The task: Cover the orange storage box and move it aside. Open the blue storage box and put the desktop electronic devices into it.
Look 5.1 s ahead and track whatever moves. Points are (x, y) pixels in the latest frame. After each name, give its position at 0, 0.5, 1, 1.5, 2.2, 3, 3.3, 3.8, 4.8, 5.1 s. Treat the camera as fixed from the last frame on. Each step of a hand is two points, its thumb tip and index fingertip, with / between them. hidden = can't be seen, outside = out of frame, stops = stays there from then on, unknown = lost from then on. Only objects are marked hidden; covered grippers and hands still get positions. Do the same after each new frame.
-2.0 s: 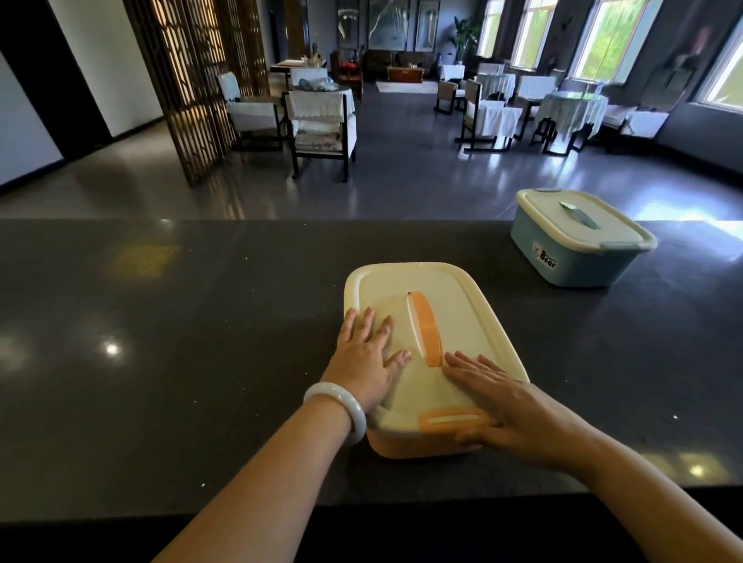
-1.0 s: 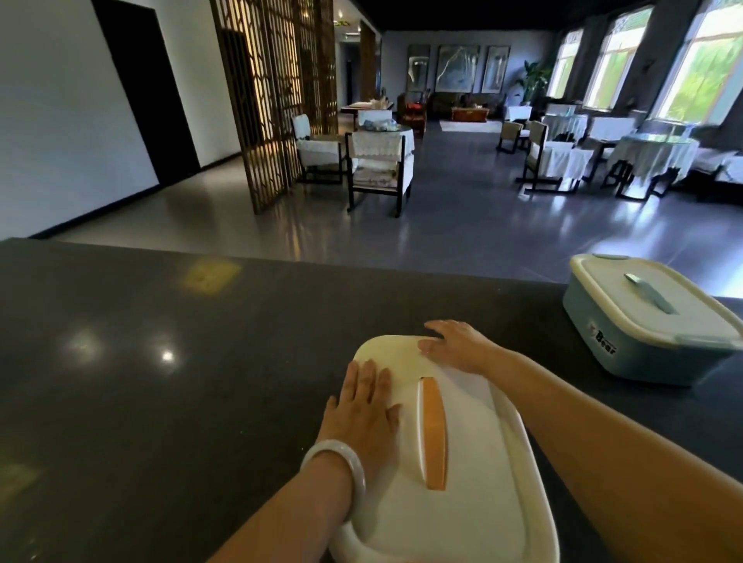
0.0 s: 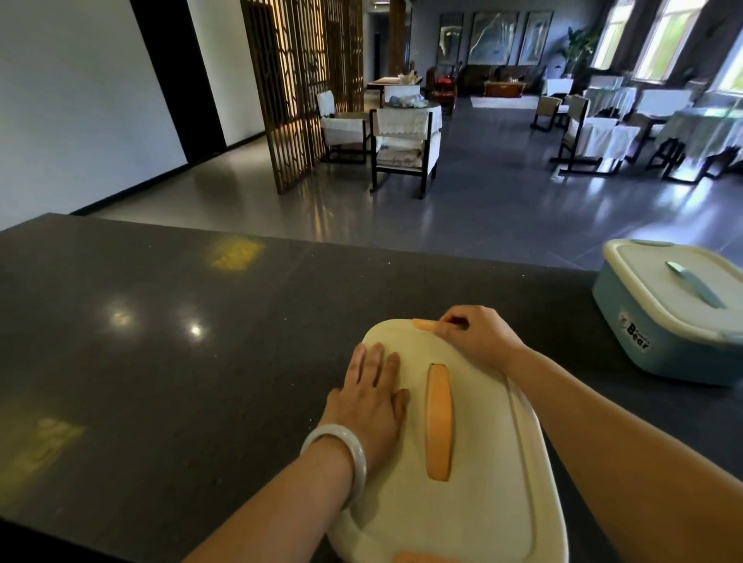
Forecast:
orange storage box with cream lid: (447, 441) (449, 440) (466, 407) (463, 374) (459, 308) (457, 281) (455, 275) (447, 274) stops
blue storage box: (668, 331) (668, 331) (668, 331) (668, 331) (668, 331) (668, 331) (668, 331) (684, 334) (648, 428) (504, 459)
cream lid with blue handle: (687, 288) (687, 288) (687, 288) (687, 288) (687, 288) (687, 288) (687, 288) (697, 289) (663, 393) (510, 419)
left hand: (404, 390)/(394, 353) (403, 394)/(390, 352) (367, 406)/(330, 369) (375, 353)/(357, 325) (388, 274)/(377, 260) (395, 250)/(384, 237) (441, 262)/(427, 244) (649, 293)/(613, 277) (599, 384)/(560, 372) (438, 432)/(417, 410)
right hand: (435, 326)/(437, 330) (503, 351)/(497, 339) (584, 412)/(598, 410) (561, 381)/(578, 353) (527, 305)/(546, 282) (511, 269)/(531, 251) (539, 287)/(554, 271) outside outside (598, 478)/(603, 495)

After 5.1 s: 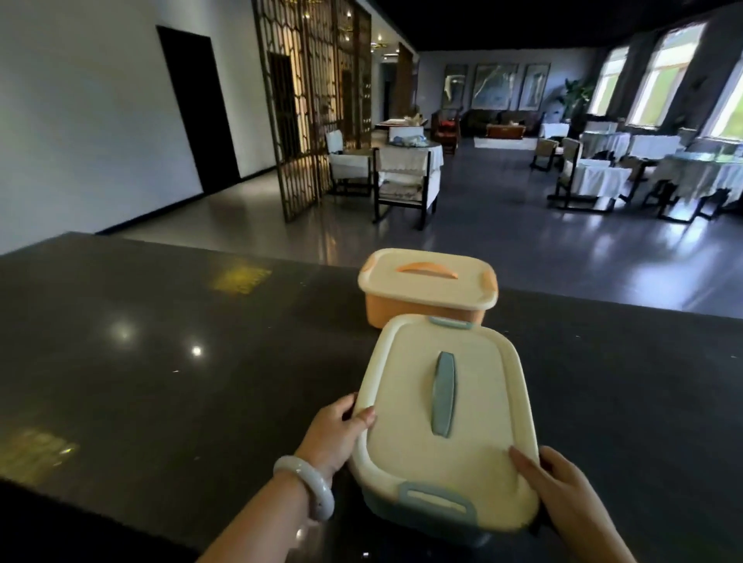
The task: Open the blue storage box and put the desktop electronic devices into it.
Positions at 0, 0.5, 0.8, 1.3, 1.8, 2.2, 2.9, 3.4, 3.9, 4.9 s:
blue storage box: (441, 447) (196, 445) (164, 382) (152, 356) (126, 349) (123, 348) (156, 344) (158, 340) (133, 336) (133, 336)
cream lid with blue handle: (445, 409) (181, 406) (151, 346) (139, 323) (109, 316) (103, 316) (146, 322) (146, 317) (126, 315) (147, 284)
left hand: (375, 413)/(364, 399) (104, 429)/(117, 421) (87, 361)/(97, 355) (94, 330)/(105, 329) (131, 332)/(145, 307) (132, 334)/(147, 309) (154, 313)/(164, 291) (152, 314)/(161, 289) (154, 310)/(163, 289) (175, 288)/(173, 259)
right hand: (504, 453)/(511, 469) (240, 431)/(250, 445) (205, 364)/(215, 376) (181, 346)/(196, 355) (86, 378)/(91, 362) (89, 393)/(87, 373) (195, 284)/(214, 271) (206, 270)/(211, 285) (200, 302)/(242, 287) (258, 315)/(295, 299)

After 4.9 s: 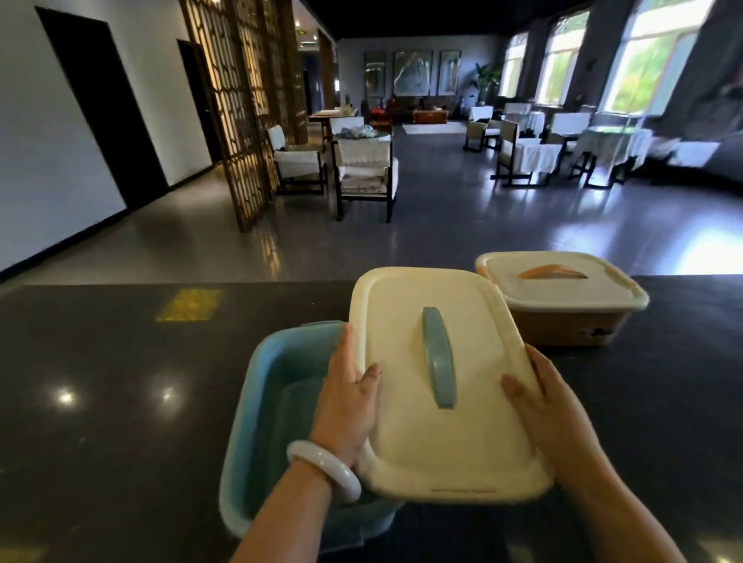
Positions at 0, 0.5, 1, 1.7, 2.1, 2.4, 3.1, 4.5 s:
blue storage box: (296, 430) (296, 430) (296, 430) (325, 433) (319, 443) (305, 435) stops
cream lid with blue handle: (441, 374) (530, 440) (522, 451) (491, 419) stops
left hand: (378, 358)/(348, 317) (480, 438)/(446, 395) (490, 444)/(467, 401) (236, 427)/(227, 418) (202, 436)/(200, 426) (70, 531)/(51, 507) outside outside
right hand: (500, 372)/(522, 341) (581, 441)/(598, 410) (572, 442)/(577, 421) (379, 394)/(389, 366) (365, 373)/(381, 343) (231, 415)/(230, 375) outside outside

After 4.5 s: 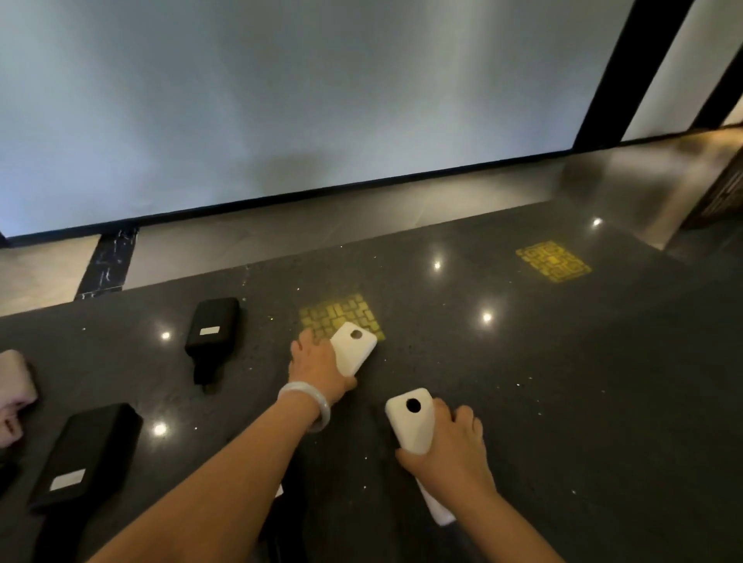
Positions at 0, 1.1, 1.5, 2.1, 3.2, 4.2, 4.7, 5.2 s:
white power bank: (423, 450) outside outside outside hidden hidden hidden hidden
white power bank: (342, 354) outside outside outside outside outside outside outside
left hand: (354, 379)/(326, 343) outside outside outside outside outside outside outside
right hand: (394, 445)/(434, 394) outside outside outside outside outside outside outside

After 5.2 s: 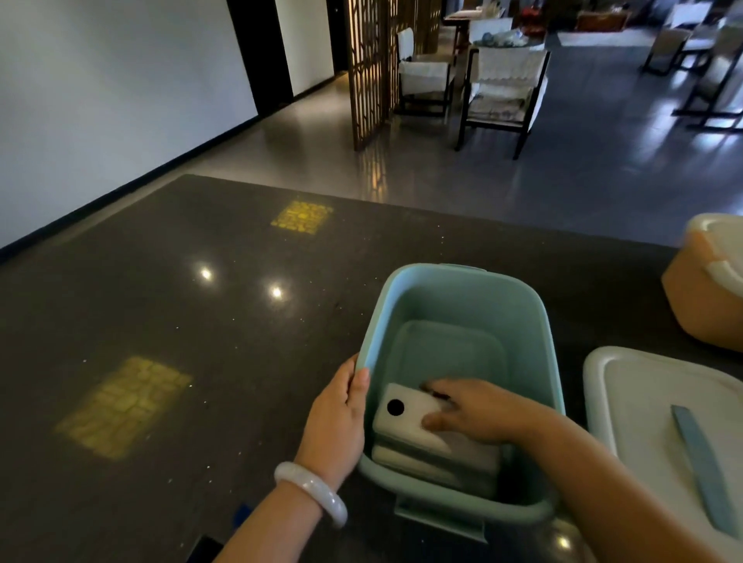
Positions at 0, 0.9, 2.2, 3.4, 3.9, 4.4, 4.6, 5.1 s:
black power bank with white label: hidden hidden outside outside outside outside (124, 390) (440, 351)
black power bank with white label: hidden hidden hidden hidden outside outside outside (301, 418)
left hand: (365, 370)/(366, 355) (366, 372)/(367, 357) outside outside outside outside (25, 479)/outside (366, 394)/(299, 320)
right hand: (415, 420)/(412, 394) (423, 441)/(409, 407) (69, 536)/(60, 504) outside outside outside (137, 403)/(178, 301) (424, 369)/(431, 333)

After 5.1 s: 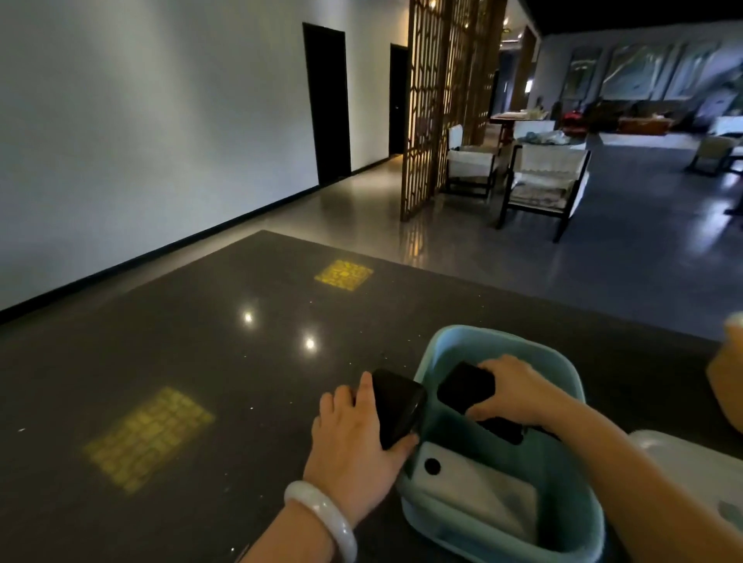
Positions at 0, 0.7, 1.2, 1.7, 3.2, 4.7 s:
black power bank with white label: (482, 402) (477, 432) (478, 445) (480, 444) (489, 452) hidden
black power bank with white label: (385, 416) (430, 403) (431, 406) (431, 410) (494, 406) (491, 431)
left hand: (418, 425)/(367, 356) (434, 434)/(387, 359) (433, 435)/(385, 361) (434, 432)/(387, 361) (413, 400)/(417, 396) (414, 402)/(418, 404)
right hand: (465, 417)/(472, 388) (456, 441)/(443, 412) (464, 452)/(442, 413) (456, 423)/(447, 396) (470, 428)/(471, 402) (457, 426)/(453, 417)

